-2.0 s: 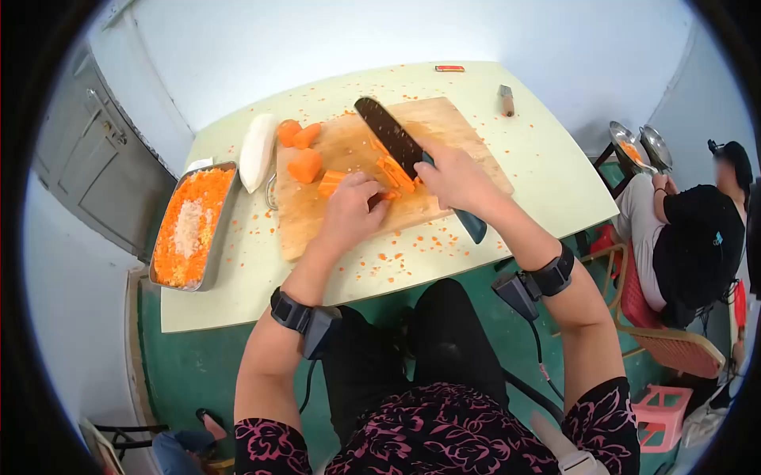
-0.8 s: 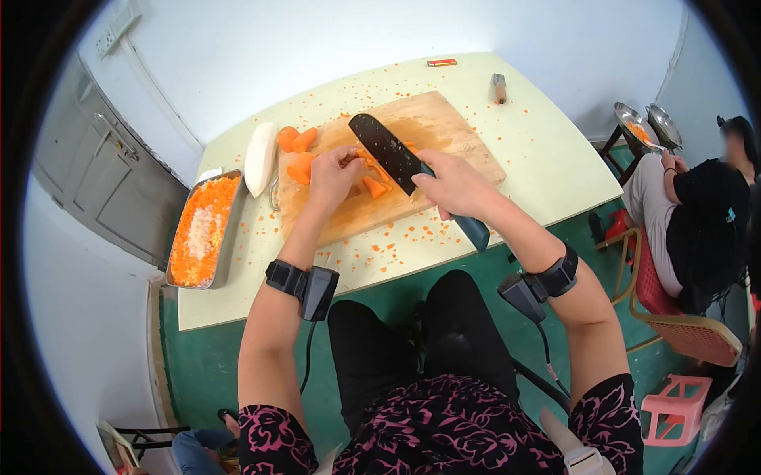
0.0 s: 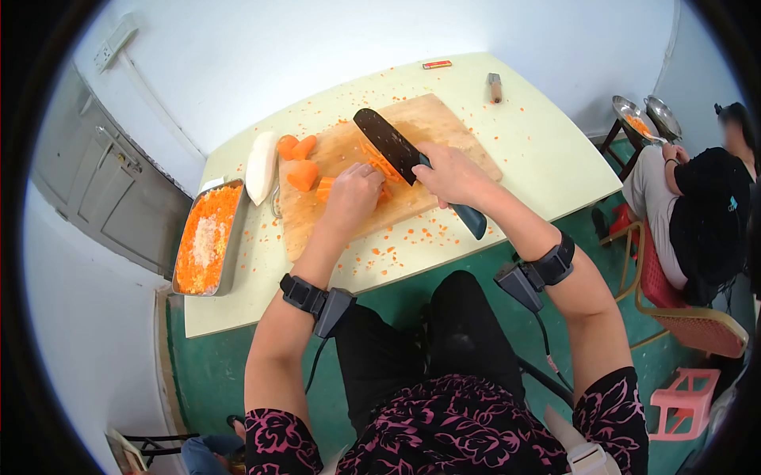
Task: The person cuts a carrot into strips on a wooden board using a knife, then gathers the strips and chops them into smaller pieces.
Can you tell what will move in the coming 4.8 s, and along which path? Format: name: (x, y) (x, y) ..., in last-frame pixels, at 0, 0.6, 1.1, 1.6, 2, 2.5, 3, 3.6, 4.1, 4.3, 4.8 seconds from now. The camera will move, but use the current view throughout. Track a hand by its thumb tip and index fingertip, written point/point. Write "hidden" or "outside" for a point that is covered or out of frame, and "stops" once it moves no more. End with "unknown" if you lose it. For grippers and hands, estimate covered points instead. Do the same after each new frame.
black knife with teal handle: (409, 162) (404, 174) (400, 174) (397, 177) (391, 177) (391, 152) (395, 177) (397, 184) (384, 178) (382, 180) (379, 184)
stack of carrot slices: (380, 190) (380, 188) (380, 188) (383, 187) (382, 187) (382, 183) (372, 187) (371, 189) (370, 191) stops
right hand: (419, 170)/(418, 164) (416, 182)/(411, 173) (411, 185)/(409, 172) (412, 185)/(413, 182) (405, 186)/(408, 187) (402, 157)/(408, 159) (405, 185)/(410, 183) (407, 190)/(413, 191) (398, 183)/(402, 178) (396, 191)/(402, 186) (391, 192)/(397, 188)

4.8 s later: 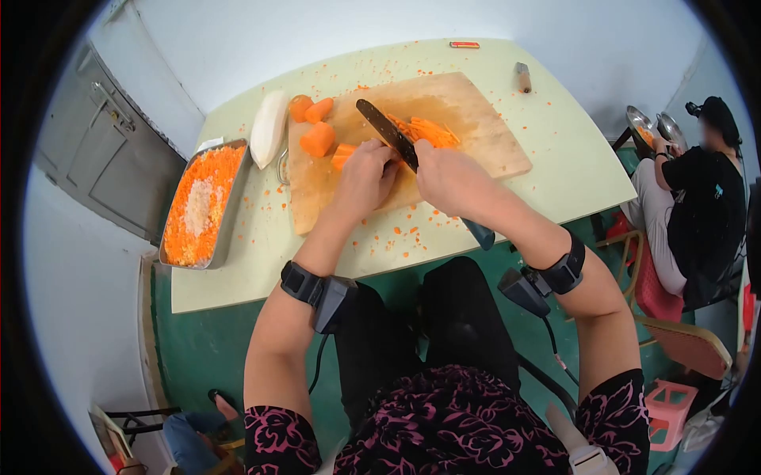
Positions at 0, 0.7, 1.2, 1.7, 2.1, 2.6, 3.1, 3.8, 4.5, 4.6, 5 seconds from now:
black knife with teal handle: (410, 157) (415, 143) (406, 159) (393, 142) (406, 143) (405, 158) (405, 156) (398, 140) (401, 154) (398, 151) (401, 133)
right hand: (424, 167)/(430, 164) (428, 147)/(432, 149) (427, 166)/(427, 166) (404, 153)/(408, 154) (419, 147)/(421, 148) (423, 165)/(425, 163) (424, 163)/(424, 161) (411, 142)/(413, 151) (416, 159)/(420, 159) (412, 157)/(413, 157) (413, 136)/(412, 136)

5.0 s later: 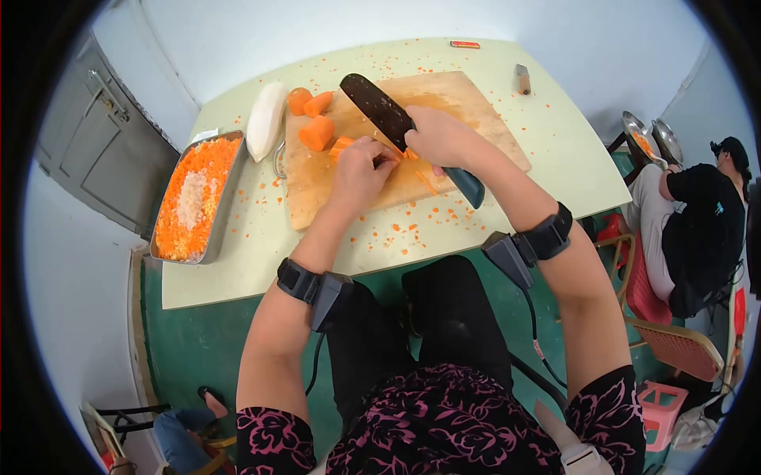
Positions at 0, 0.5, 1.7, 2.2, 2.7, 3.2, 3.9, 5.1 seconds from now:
black knife with teal handle: (403, 131) (402, 151) (404, 151) (403, 152) (397, 148) (451, 109) (456, 115) (470, 116)
left hand: (391, 163)/(390, 157) (390, 162)/(391, 156) (384, 161)/(385, 157) (383, 161)/(384, 158) (383, 161)/(384, 159) (388, 162)/(389, 159) (419, 153)/(413, 132) (397, 124)/(395, 122)
right hand: (416, 134)/(414, 134) (420, 159)/(419, 157) (422, 157)/(420, 159) (420, 158)/(419, 158) (410, 158)/(412, 160) (450, 112)/(456, 122) (456, 123)/(455, 115) (468, 124)/(467, 119)

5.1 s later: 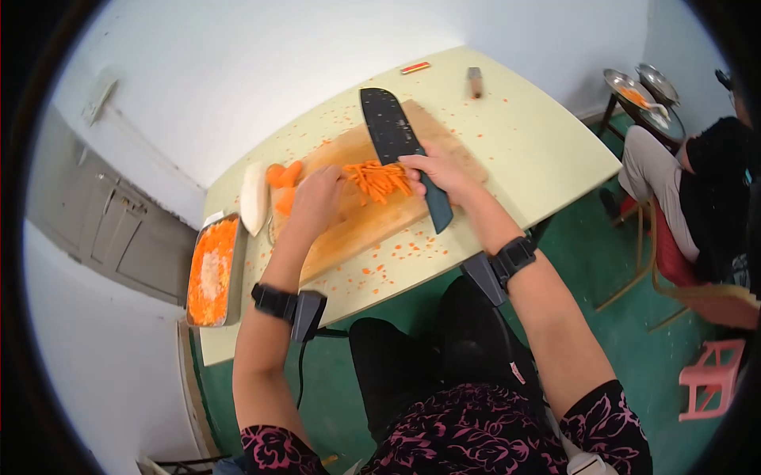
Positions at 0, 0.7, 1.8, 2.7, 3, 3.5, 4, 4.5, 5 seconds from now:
black knife with teal handle: (403, 151) (404, 147) (359, 179) (355, 210) (350, 206) (351, 206) (340, 207) (348, 209) (337, 203)
flat carrot slices: hidden (324, 219) (342, 209) (337, 211) stops
left hand: (341, 180)/(341, 179) (315, 211)/(316, 200) (347, 225)/(346, 217) (345, 222)/(345, 212) (343, 222)/(345, 214) stops
right hand: (401, 161)/(403, 155) (406, 164)/(407, 154) (372, 191)/(382, 186) (375, 221)/(380, 217) (365, 210)/(368, 210) (362, 210)/(375, 209) (359, 215)/(362, 212) (362, 211)/(372, 209) (343, 208)/(351, 202)

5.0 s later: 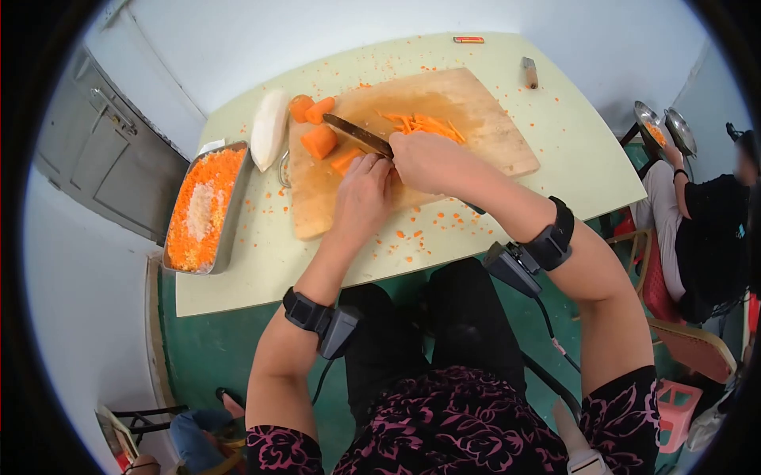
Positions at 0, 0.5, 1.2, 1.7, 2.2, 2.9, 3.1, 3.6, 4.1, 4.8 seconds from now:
black knife with teal handle: (390, 151) (410, 161) (414, 168) (402, 148) (403, 165) (423, 156) (430, 154) (437, 152) (447, 158) (426, 162)
large carrot chunk: (319, 141) (319, 141) (319, 141) (312, 132) (304, 129) stops
left hand: (386, 175)/(389, 166) (384, 178)/(390, 168) (382, 176)/(390, 165) (386, 177)/(386, 171) (386, 177)/(389, 171) (386, 180)/(386, 175) (381, 181)/(385, 172) (381, 168)/(385, 160) (404, 167)/(413, 159) (394, 177)/(396, 169)
right hand: (397, 157)/(405, 154) (422, 172)/(434, 168) (430, 181)/(441, 176) (410, 157)/(424, 158) (423, 173)/(428, 172) (431, 164)/(441, 160) (437, 159)/(450, 161) (438, 157)/(446, 162) (456, 171)/(455, 177) (442, 172)/(446, 166)

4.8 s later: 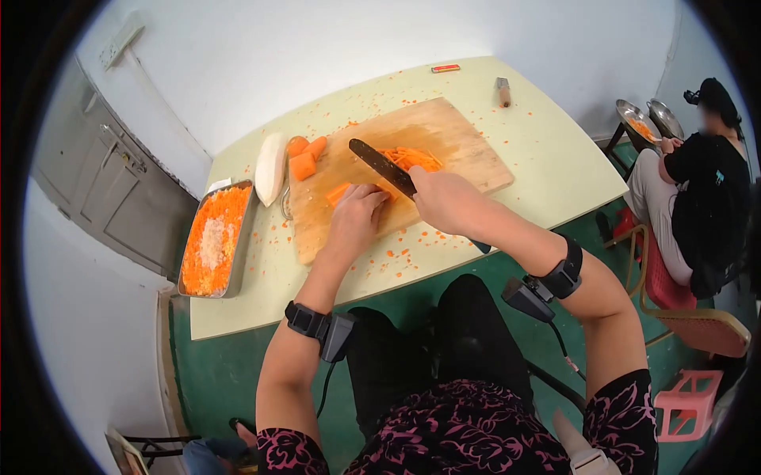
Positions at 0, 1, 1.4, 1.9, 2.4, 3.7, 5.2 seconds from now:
black knife with teal handle: (407, 185) (405, 190) (395, 178) (397, 189) (382, 178) (395, 169) (392, 192)
right hand: (421, 192)/(424, 187) (415, 195)/(425, 192) (412, 185)/(415, 187) (422, 200)/(424, 197) (390, 182)/(400, 180) (400, 173)/(411, 172) (405, 202)/(418, 197)

